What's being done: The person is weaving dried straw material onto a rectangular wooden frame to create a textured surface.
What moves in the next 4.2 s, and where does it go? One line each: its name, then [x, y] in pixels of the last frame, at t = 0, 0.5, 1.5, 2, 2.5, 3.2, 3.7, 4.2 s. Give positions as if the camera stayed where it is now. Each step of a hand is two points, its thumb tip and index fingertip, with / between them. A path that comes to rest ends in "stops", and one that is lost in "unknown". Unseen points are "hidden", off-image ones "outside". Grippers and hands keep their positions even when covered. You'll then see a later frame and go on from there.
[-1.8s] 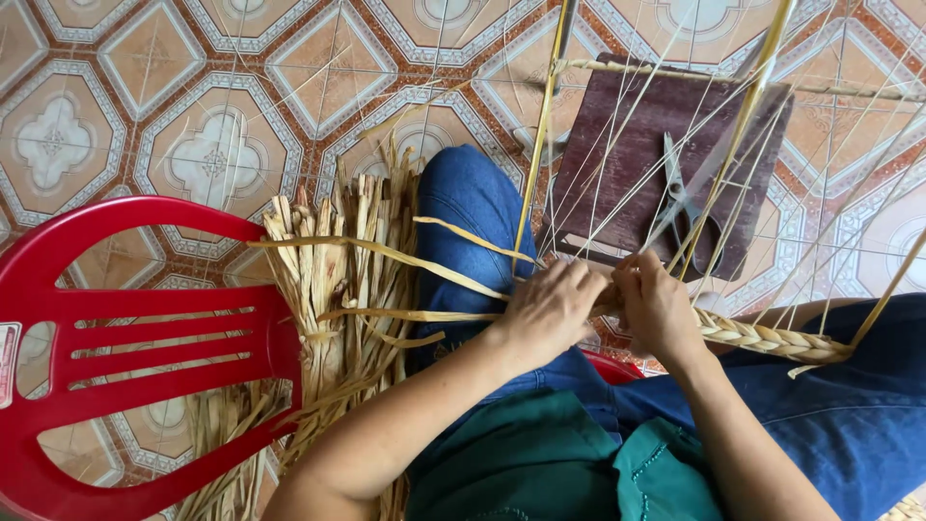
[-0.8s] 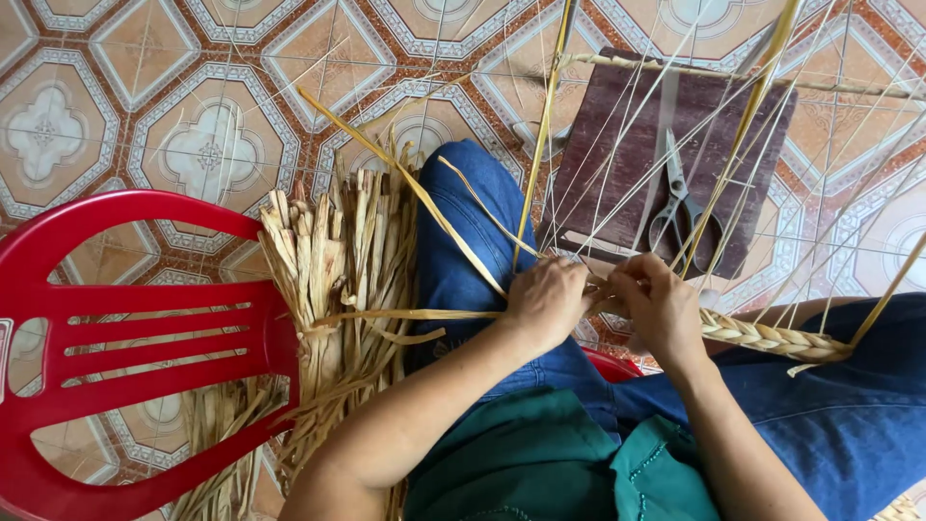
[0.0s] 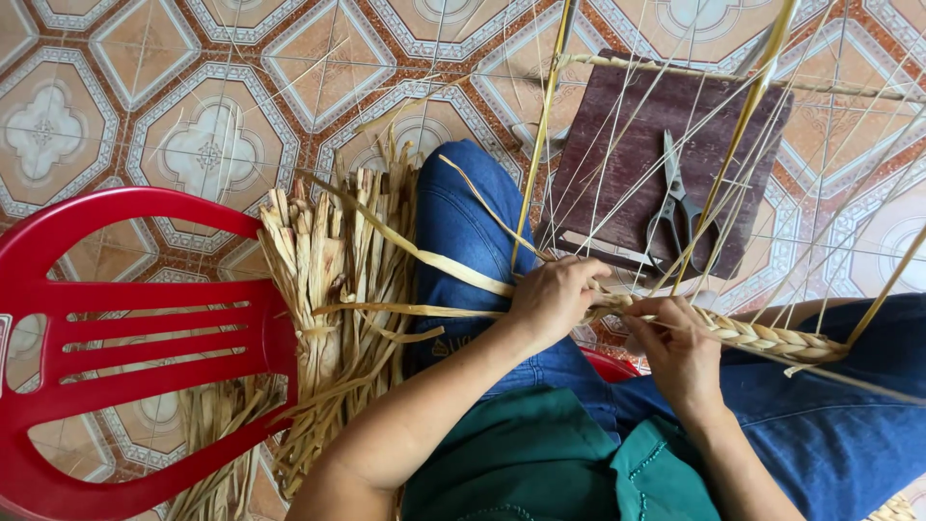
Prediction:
working bunch of dried straw strands: [470, 278] [472, 272] [583, 258] [457, 273] [492, 278] [472, 264] [523, 257] [540, 221]
left hand: [600, 292]/[599, 281] [587, 319]/[594, 284] [597, 229]/[591, 249] [529, 275]/[533, 281] [409, 199]/[368, 158] [561, 291]/[565, 279] [531, 238]/[513, 231] [571, 229]/[568, 231]
right hand: [630, 317]/[635, 313] [618, 265]/[630, 265] [609, 276]/[607, 273] [592, 273]/[597, 272] [594, 270]/[600, 259] [608, 271]/[612, 260] [567, 282]/[570, 273] [585, 269]/[588, 267]

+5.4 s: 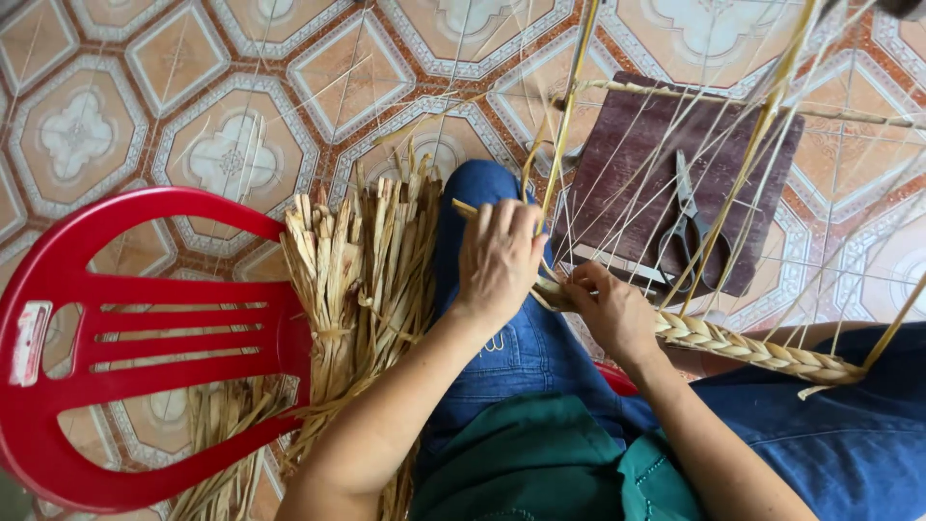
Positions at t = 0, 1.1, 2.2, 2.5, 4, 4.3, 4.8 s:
working bunch of dried straw strands: [532, 268] [496, 304] [517, 314] [478, 291] [557, 261] [567, 258] [513, 288]
left hand: [552, 241]/[543, 223] [467, 297]/[455, 303] [499, 290]/[504, 297] [565, 347]/[550, 308] [554, 292]/[552, 295] [565, 288]/[561, 286] [465, 261]/[491, 249]
right hand: [567, 285]/[574, 277] [581, 296]/[590, 297] [585, 296]/[595, 300] [583, 295]/[593, 295] [576, 300]/[578, 287] [578, 301]/[579, 293] [560, 298]/[559, 290]

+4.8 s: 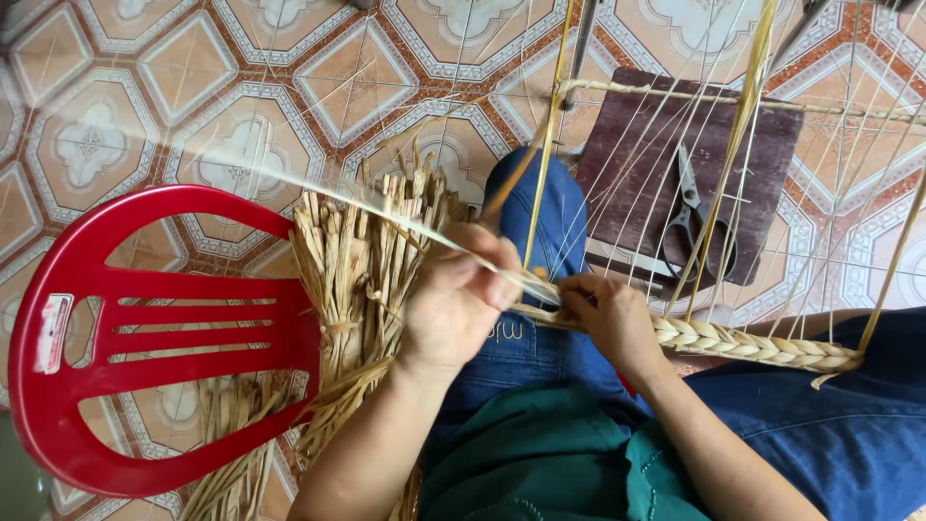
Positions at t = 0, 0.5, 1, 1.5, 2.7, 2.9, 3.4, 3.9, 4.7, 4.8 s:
working bunch of dried straw strands: [518, 282] [483, 283] [462, 305] [492, 296] [500, 293] [504, 311] [512, 305] [516, 266] [523, 283] [522, 282]
left hand: [471, 253]/[496, 241] [528, 295]/[523, 281] [538, 313]/[537, 308] [468, 283]/[462, 291] [531, 280]/[521, 243] [498, 294]/[485, 292] [500, 311]/[501, 288] [507, 286]/[501, 279] [515, 261]/[528, 247] [518, 262]/[528, 254]
right hand: [565, 294]/[564, 286] [563, 298]/[569, 294] [575, 296]/[578, 278] [538, 313]/[538, 295] [541, 297]/[539, 291] [542, 293]/[546, 288] [555, 283]/[551, 283] [529, 286]/[538, 280] [529, 273]/[530, 270] [532, 276]/[533, 279]

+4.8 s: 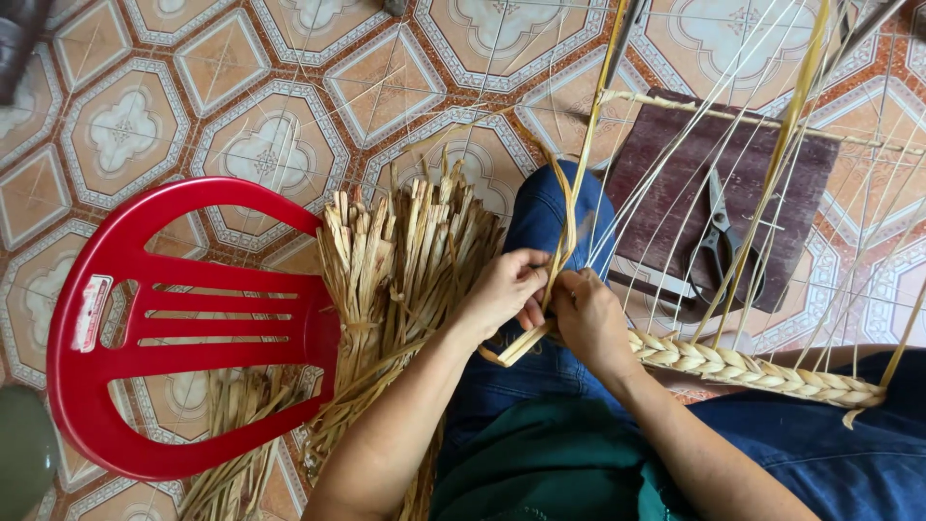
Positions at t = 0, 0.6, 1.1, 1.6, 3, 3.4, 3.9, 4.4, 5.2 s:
working bunch of dried straw strands: [550, 289] [529, 315] [515, 312] [502, 297] [543, 282] [558, 291] [599, 296] [590, 343] [630, 297]
left hand: [547, 270]/[557, 263] [473, 301]/[472, 293] [487, 346]/[471, 359] [531, 310]/[522, 301] [548, 310]/[548, 274] [525, 282]/[530, 288] [548, 345]/[550, 291] [539, 299]/[540, 293] [556, 310]/[566, 286]
right hand: [560, 284]/[561, 287] [570, 301]/[559, 271] [521, 299]/[530, 278] [523, 278]/[543, 265] [574, 276]/[570, 268] [622, 258]/[605, 275] [643, 285]/[626, 281] [645, 415]/[631, 387] [579, 298]/[572, 292]

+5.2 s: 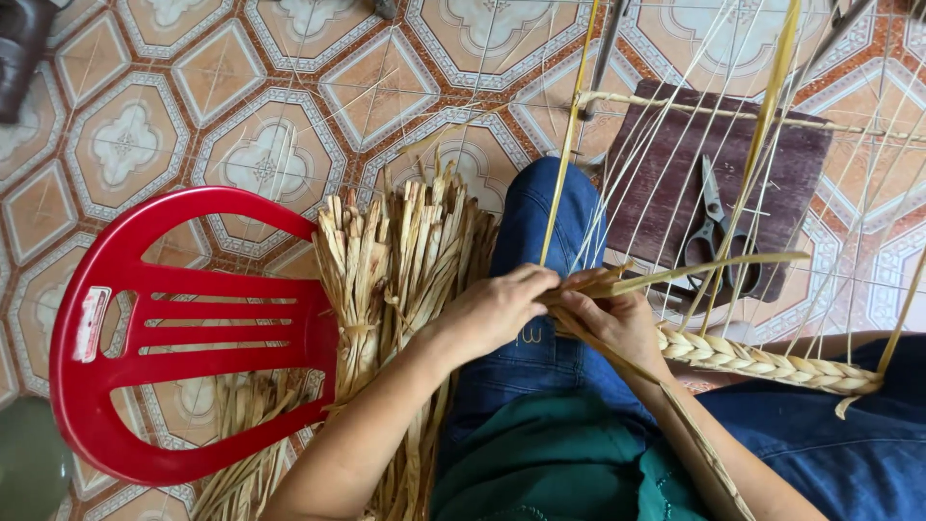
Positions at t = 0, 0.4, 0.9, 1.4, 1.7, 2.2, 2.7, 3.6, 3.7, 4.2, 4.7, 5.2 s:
working bunch of dried straw strands: [622, 292] [596, 295] [607, 316] [610, 328] [603, 312] [594, 307] [609, 328] [618, 319] [623, 305] [613, 310] [618, 317] [631, 336]
left hand: [548, 308]/[557, 283] [544, 290]/[549, 283] [563, 282]/[562, 288] [558, 279]/[570, 280] [569, 303]/[575, 298] [571, 286]/[572, 286] [587, 284]/[589, 289] [601, 322]/[602, 310] [605, 311]/[591, 313] [586, 294]/[588, 287] [607, 299]/[610, 303] [599, 286]/[592, 284]
right hand: [571, 295]/[565, 289] [578, 292]/[566, 291] [574, 291]/[561, 288] [585, 323]/[592, 310] [614, 329]/[602, 295] [635, 276]/[623, 280] [632, 327]/[640, 321] [629, 320]/[626, 306] [641, 307]/[638, 302] [643, 283]/[636, 283] [612, 321]/[619, 289] [656, 344]/[685, 354]

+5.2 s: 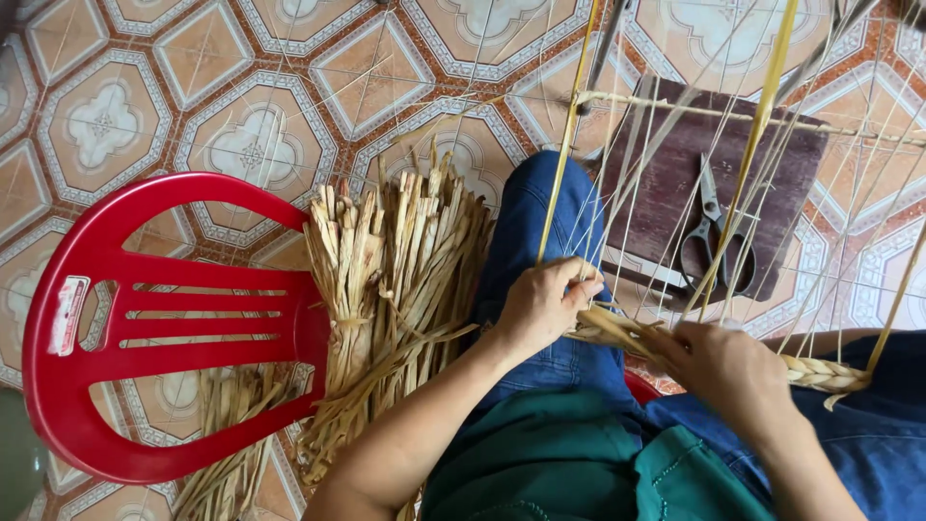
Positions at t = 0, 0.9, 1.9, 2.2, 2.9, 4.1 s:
working bunch of dried straw strands: [629, 333] [620, 334] [649, 346] [654, 346] [646, 353] [641, 310]
single dried straw strip: hidden [442, 233] hidden hidden [610, 304] [705, 207]
left hand: [600, 282]/[593, 280] [416, 252]/[414, 253] [463, 277]/[454, 254] [605, 301]/[603, 288] [586, 316]/[586, 307] [610, 286]/[612, 284]
right hand: [654, 341]/[682, 352] [638, 340]/[643, 325] unknown

